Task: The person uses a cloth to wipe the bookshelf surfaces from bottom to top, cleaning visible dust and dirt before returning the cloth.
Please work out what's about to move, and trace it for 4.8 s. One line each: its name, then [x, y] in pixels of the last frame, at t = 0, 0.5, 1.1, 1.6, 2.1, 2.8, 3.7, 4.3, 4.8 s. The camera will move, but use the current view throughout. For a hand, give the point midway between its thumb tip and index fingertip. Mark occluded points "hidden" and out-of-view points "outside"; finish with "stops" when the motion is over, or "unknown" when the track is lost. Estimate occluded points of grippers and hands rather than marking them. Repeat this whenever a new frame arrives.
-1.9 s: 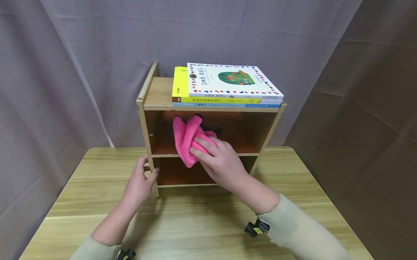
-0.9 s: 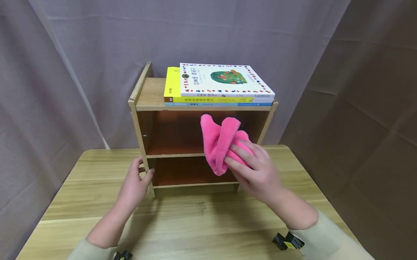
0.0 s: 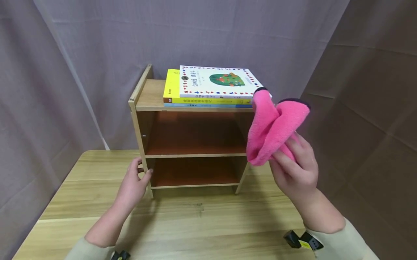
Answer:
pink cloth with black trim: [274, 126] [304, 114] [281, 110] [271, 112] [269, 119] [264, 135] [267, 142] [284, 122] [274, 111]
right hand: [274, 150] [298, 136] [278, 127] [267, 127] [265, 132] [261, 145] [266, 151] [280, 135] [266, 125]

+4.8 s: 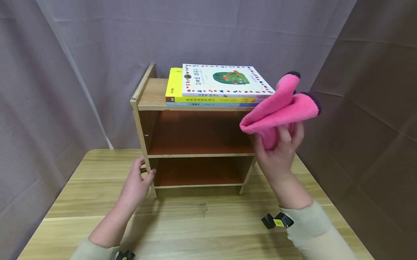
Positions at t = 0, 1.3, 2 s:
pink cloth with black trim: [280, 110] [251, 104] [229, 106]
right hand: [271, 125] [243, 123] [222, 127]

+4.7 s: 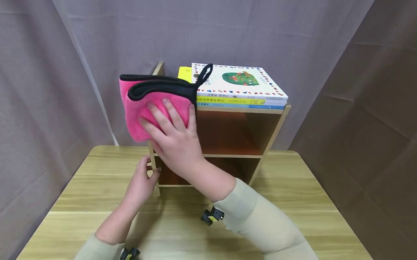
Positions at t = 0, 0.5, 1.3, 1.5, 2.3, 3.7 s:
pink cloth with black trim: [156, 105] [154, 108] [150, 129] [154, 134] [160, 137] [170, 141]
right hand: [153, 129] [154, 130] [158, 150] [161, 154] [169, 151] [180, 152]

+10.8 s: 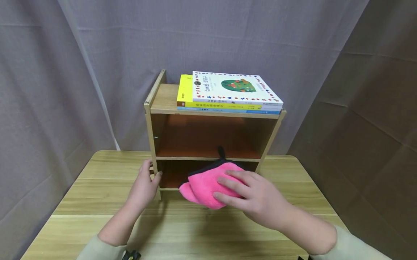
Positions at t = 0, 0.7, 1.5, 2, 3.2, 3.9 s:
pink cloth with black trim: [212, 184] [234, 202] [240, 211] [243, 203] [239, 226] [239, 223]
right hand: [227, 196] [250, 211] [254, 212] [258, 206] [243, 232] [241, 226]

